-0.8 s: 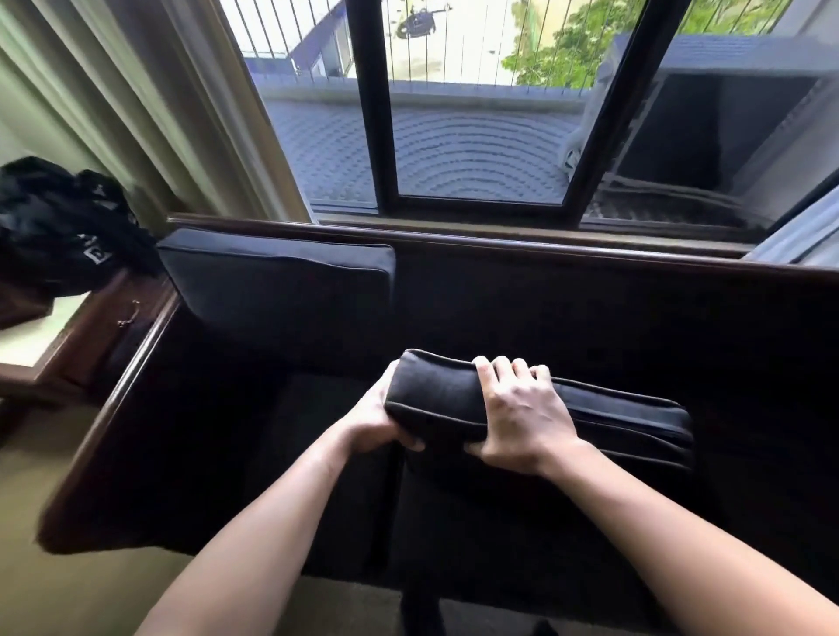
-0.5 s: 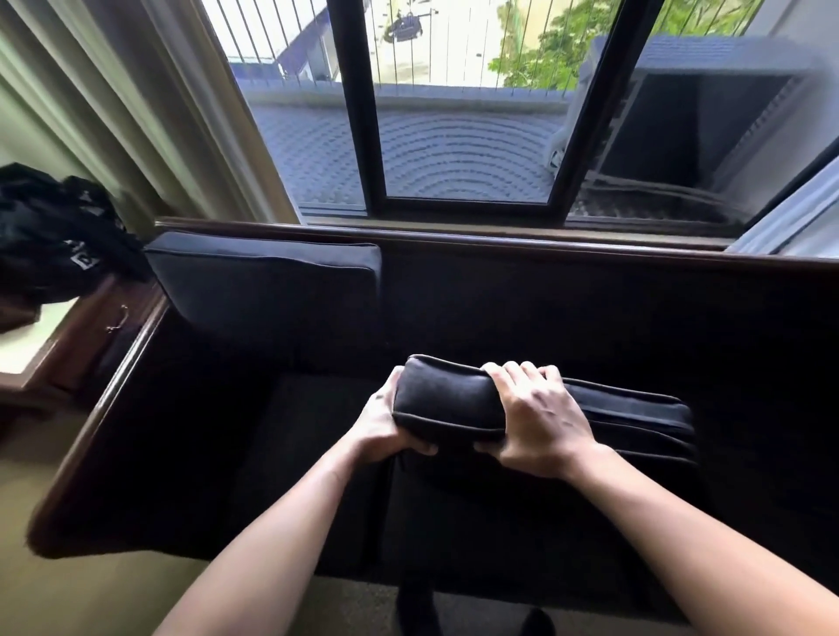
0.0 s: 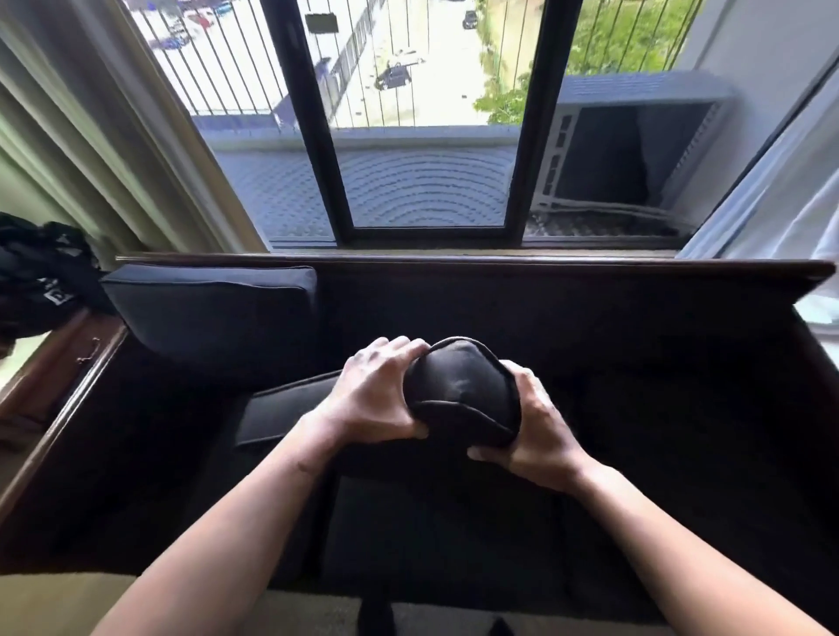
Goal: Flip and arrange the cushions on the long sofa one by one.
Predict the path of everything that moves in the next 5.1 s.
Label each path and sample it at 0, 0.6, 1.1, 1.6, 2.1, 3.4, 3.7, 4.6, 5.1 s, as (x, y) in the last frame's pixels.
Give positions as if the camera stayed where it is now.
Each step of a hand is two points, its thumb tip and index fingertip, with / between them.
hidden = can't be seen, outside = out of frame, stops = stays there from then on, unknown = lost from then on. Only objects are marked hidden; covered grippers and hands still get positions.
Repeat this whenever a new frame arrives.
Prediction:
black sofa back cushion: (393, 426) (409, 461) (415, 452) (438, 376) (430, 340) (385, 338) stops
black sofa back cushion: (695, 472) (695, 472) (695, 472) (695, 472) (695, 472) (695, 472) (697, 475) (703, 485) (708, 452)
left hand: (431, 429)/(428, 355) (436, 485)/(447, 408) (334, 456)/(345, 390) (355, 349)/(371, 318) (362, 316)/(376, 278) (622, 439)/(609, 411) (652, 448)/(607, 440) (630, 441)/(588, 442) (667, 429)/(662, 396)
right hand: (469, 455)/(493, 362) (512, 482)/(521, 404) (460, 463)/(465, 401) (471, 374)/(479, 326) (452, 322)/(458, 279) (698, 441)/(710, 426) (750, 458)/(779, 448) (782, 436)/(800, 464) (759, 409)/(796, 445)

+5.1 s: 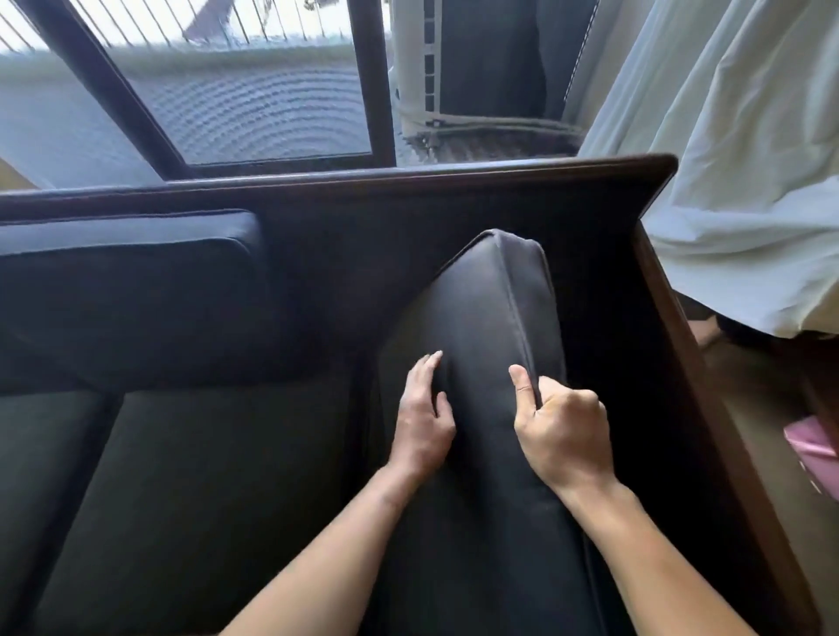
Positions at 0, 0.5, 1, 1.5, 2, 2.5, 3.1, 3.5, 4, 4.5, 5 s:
black sofa back cushion: (144, 302) (144, 302) (144, 302) (144, 302) (144, 302) (144, 302) (144, 302) (144, 302) (144, 302) (197, 305) (208, 311)
black sofa back cushion: (485, 426) (462, 423) (428, 462) (426, 446) (445, 381) (494, 305) (493, 315) (493, 307) (530, 296) stops
left hand: (437, 401)/(435, 356) (285, 429)/(309, 307) (254, 462)/(246, 383) (217, 383)/(194, 370) (252, 290)/(237, 297) (372, 190)/(351, 209) (374, 195)/(351, 209) (372, 192)/(353, 198) (153, 241)/(147, 226) (15, 287)/(29, 210) (35, 300)/(39, 222)
right hand: (517, 371)/(549, 421) (368, 414)/(420, 422) (403, 471)/(435, 424) (592, 419)/(620, 430) (615, 281)/(646, 297) (665, 176)/(689, 198) (630, 195)/(656, 205) (550, 207)/(566, 202) (278, 239)/(286, 208) (147, 286)/(183, 203) (174, 292)/(200, 217)

